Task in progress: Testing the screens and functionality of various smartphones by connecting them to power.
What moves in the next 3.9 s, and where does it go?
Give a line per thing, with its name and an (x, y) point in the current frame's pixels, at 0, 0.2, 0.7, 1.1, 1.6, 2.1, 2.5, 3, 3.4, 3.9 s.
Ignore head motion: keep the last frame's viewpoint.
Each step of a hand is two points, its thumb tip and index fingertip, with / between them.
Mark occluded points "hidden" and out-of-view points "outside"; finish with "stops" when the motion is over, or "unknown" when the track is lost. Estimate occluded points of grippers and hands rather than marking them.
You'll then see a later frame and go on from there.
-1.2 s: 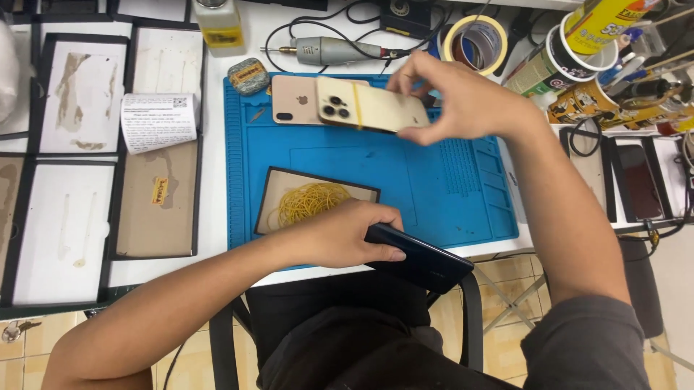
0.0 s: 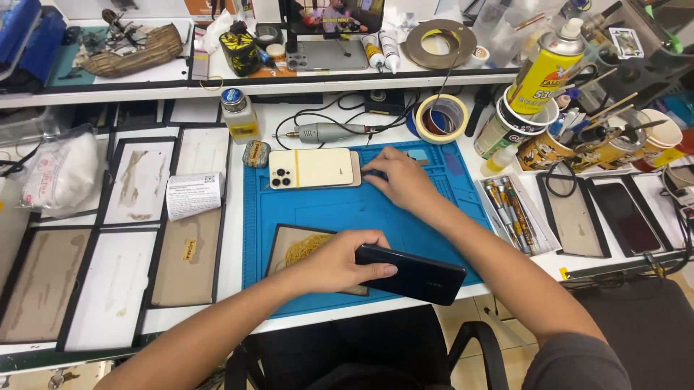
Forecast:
black smartphone: (411, 274) (411, 278) (429, 254) (429, 251) (428, 261) stops
tray of yellow rubber bands: (312, 258) (312, 258) (312, 258) (312, 258) (312, 258) (310, 262) (290, 247) (260, 239) (261, 244) (269, 247)
left hand: (395, 265)/(390, 260) (399, 273)/(394, 267) (427, 250)/(423, 237) (431, 248)/(424, 227) (408, 273)/(412, 227) (359, 317)/(383, 255) (327, 307)/(354, 278) (265, 316)/(307, 285) (324, 280)/(259, 244) (297, 292)/(242, 245)

